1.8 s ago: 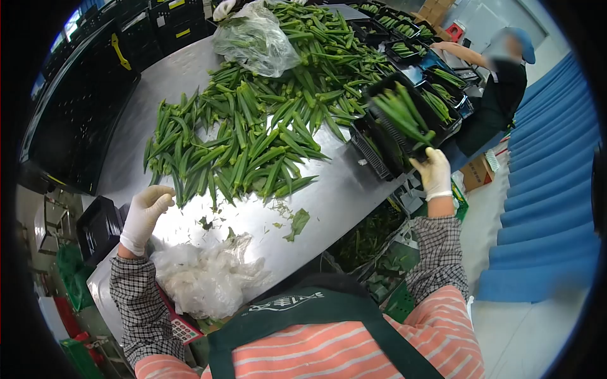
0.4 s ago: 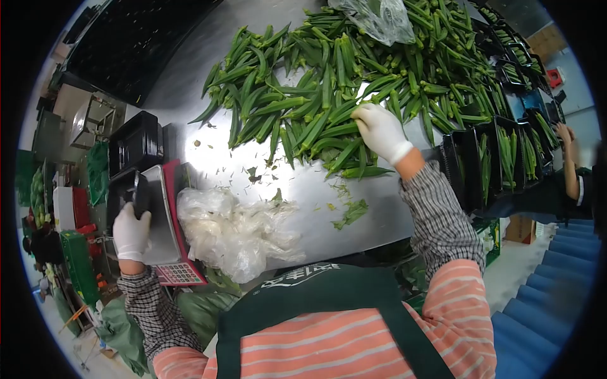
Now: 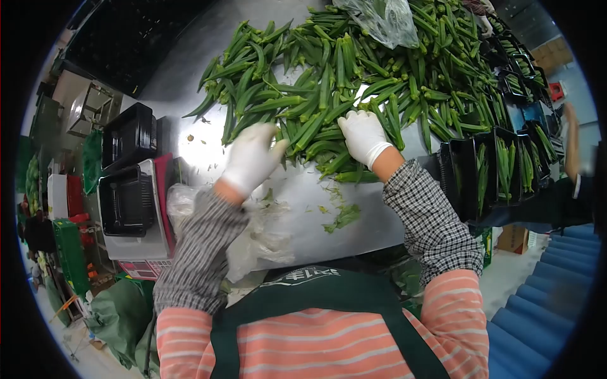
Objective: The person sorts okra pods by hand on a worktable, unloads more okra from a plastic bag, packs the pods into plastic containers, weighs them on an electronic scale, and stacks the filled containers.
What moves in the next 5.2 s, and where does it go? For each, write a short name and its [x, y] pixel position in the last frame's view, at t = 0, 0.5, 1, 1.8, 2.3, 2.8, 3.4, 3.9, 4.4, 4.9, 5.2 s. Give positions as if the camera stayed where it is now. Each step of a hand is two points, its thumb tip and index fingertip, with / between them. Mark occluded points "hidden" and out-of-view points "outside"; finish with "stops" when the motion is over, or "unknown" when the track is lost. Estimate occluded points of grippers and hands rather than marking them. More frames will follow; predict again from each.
bunch of okra pods: hidden [287, 115] [353, 144] [292, 152] [299, 162] [301, 175] [98, 195] [115, 201] [129, 205] stops
bunch of okra pods: hidden hidden hidden hidden hidden hidden [388, 115] [368, 124] [314, 144] [274, 156] [231, 152]
left hand: [282, 143]/[273, 131] [295, 132]/[295, 123] [360, 157]/[363, 149] [300, 150]/[315, 136] [314, 157]/[321, 149] [305, 164]/[313, 153] [103, 205]/[86, 188] [151, 186]/[148, 151] [301, 143]/[325, 149] [276, 145]/[282, 139] [208, 143]/[218, 139]
right hand: [352, 136]/[347, 126] [390, 121]/[381, 118] [378, 139]/[367, 131] [403, 158]/[406, 151] [383, 159]/[390, 148] [332, 177]/[332, 154] [390, 130]/[392, 112] [370, 140]/[357, 127] [318, 163]/[305, 156] [279, 181]/[281, 145] [245, 164]/[239, 145]

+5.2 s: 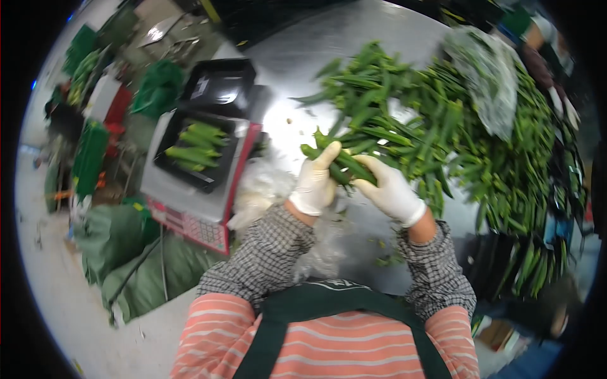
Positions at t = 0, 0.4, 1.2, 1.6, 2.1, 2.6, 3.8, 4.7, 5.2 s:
black plastic tray: [195, 150] [195, 150] [195, 150] [195, 150] [195, 150] [195, 150] [195, 150] [529, 253] [539, 274]
bunch of okra pods: [196, 146] [196, 146] [196, 146] [196, 146] [196, 146] [196, 146] [196, 146] [527, 250] [536, 273]
bunch of okra pods: [339, 161] [294, 165] [190, 150] [190, 150] [190, 150] [190, 150] [190, 150] [531, 251] [539, 273]
small bunch of okra pods: hidden [384, 127] [175, 107] [180, 106] [177, 104] [226, 88] [177, 142] [541, 261] hidden
left hand: [330, 144]/[338, 145] [299, 166]/[298, 160] [116, 171]/[109, 155] [110, 179]/[106, 169] [119, 177]/[116, 167] [109, 167]/[109, 157] [104, 164]/[106, 156] [219, 88]/[213, 95] [234, 91]/[226, 101]
right hand: [357, 183]/[357, 161] [391, 143]/[390, 131] [171, 124]/[182, 114] [177, 123]/[185, 111] [177, 121]/[187, 110] [218, 105]/[230, 101] [209, 172]/[226, 176] [509, 297]/[507, 301] [528, 302]/[520, 303]

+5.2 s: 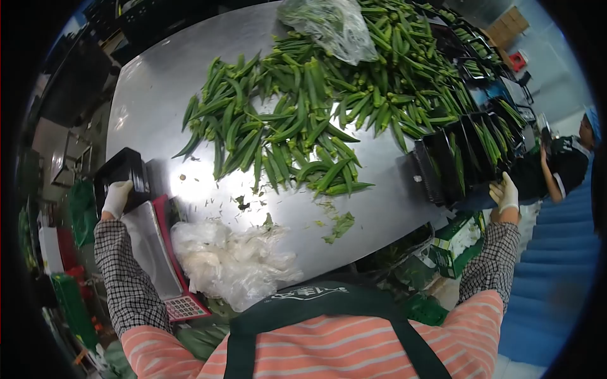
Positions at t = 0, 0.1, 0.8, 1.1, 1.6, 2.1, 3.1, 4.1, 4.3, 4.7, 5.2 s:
black plastic tray: [121, 178] [121, 179] [119, 244] stops
bunch of okra pods: hidden hidden hidden hidden [227, 135] [224, 161] [228, 153] [254, 145] [253, 146] [214, 149] [187, 179]
bunch of okra pods: hidden hidden hidden [273, 116] [272, 106] [214, 108] [263, 108] [264, 114] [288, 105] [297, 125] [198, 163]
left hand: [129, 181]/[130, 194] [131, 188]/[130, 191] [150, 257]/[134, 250] [219, 166]/[204, 158] [222, 151]/[214, 145] [215, 177]/[208, 172] [214, 163]/[213, 152] [245, 164]/[233, 149] [241, 163]/[232, 150] [212, 157]/[217, 143] [165, 202]/[170, 173]
right hand: [504, 172]/[497, 178] [506, 171]/[499, 179] [289, 118]/[284, 111] [286, 118]/[280, 113] [278, 112]/[279, 106] [224, 110]/[220, 104] [273, 112]/[271, 105] [271, 126]/[269, 116] [290, 121]/[281, 119] [299, 144]/[284, 135] [202, 195]/[192, 173]

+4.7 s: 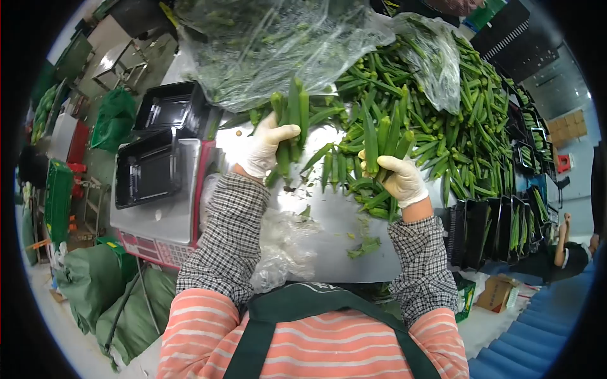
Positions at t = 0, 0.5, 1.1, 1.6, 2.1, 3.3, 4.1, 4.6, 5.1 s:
dark green plastic crate: [297, 24] [297, 24] [297, 24] outside outside outside hidden hidden hidden
bunch of okra pods: [289, 123] [257, 138] [159, 178] stops
bunch of okra pods: [386, 142] [304, 126] [151, 159] [156, 157] stops
left hand: [296, 130]/[302, 119] [236, 149]/[251, 124] [117, 173]/[100, 161] [164, 43]/[163, 44] [172, 25]/[173, 21] unknown
right hand: [381, 159]/[369, 144] [282, 161]/[276, 135] [150, 149]/[150, 136] outside outside outside [360, 92]/[363, 105] [399, 26]/[391, 37] unknown

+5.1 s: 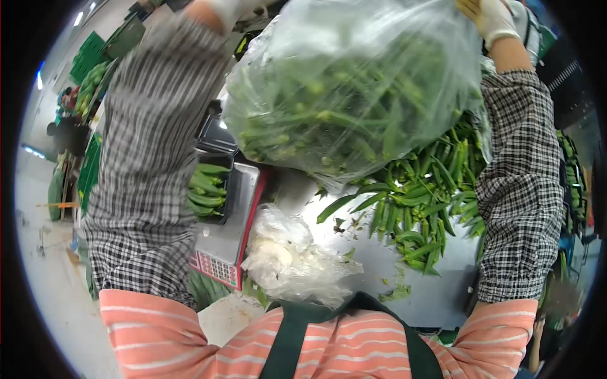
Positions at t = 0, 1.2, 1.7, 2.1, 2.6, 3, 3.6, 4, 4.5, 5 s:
black plastic tray: [209, 187] [209, 187] [209, 187] [209, 187] [209, 187] [186, 197] [196, 191] stops
bunch of okra pods: [206, 196] [206, 196] [206, 196] [206, 196] [206, 196] [186, 202] [195, 199] [195, 199] [195, 199] [189, 200]
bunch of okra pods: [210, 175] [210, 175] [210, 175] [210, 175] [210, 175] [202, 176] [201, 181] [201, 181] [201, 181] [194, 185]
single okra pod: hidden hidden hidden hidden hidden hidden [287, 163] [272, 190] [190, 179] [188, 181]

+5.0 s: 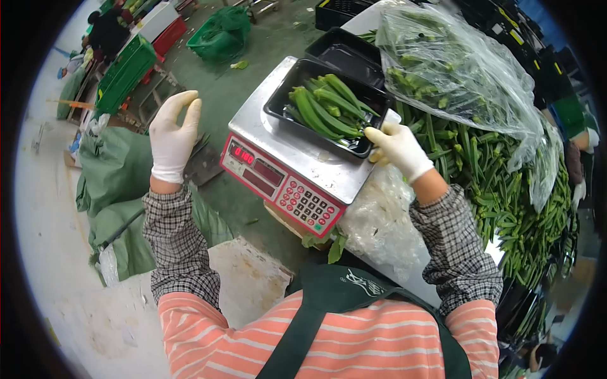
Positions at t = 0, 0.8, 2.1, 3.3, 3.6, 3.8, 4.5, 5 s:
black plastic tray: [328, 107] [529, 299] [537, 317] [537, 317] [537, 317] [537, 317] hidden hidden
black plastic tray: [347, 57] [351, 62] [339, 105] [346, 116] [346, 116] [346, 116] hidden hidden
large clear plastic bag of okra: [455, 71] [455, 71] [455, 71] [455, 71] [455, 71] [447, 99] [473, 50] [453, 53]
bunch of okra pods: [320, 114] [530, 299] [541, 319] hidden hidden hidden hidden hidden
bunch of okra pods: [338, 100] [535, 305] [545, 321] hidden hidden hidden hidden hidden
single okra pod: [342, 92] [538, 312] hidden hidden hidden hidden hidden hidden
left hand: [197, 103]/[193, 94] [336, 74]/[341, 75] [300, 128]/[313, 118] [478, 222]/[494, 186] [486, 207]/[493, 192] [477, 142]/[478, 133] [519, 2]/outside [456, 12]/[449, 13]
right hand: [369, 129]/[372, 142] [514, 329]/[511, 327] [521, 278]/[523, 275] [487, 201]/[489, 186] [498, 229]/[500, 220] [501, 231]/[502, 225] [544, 119]/[552, 108] [536, 103]/[532, 100]

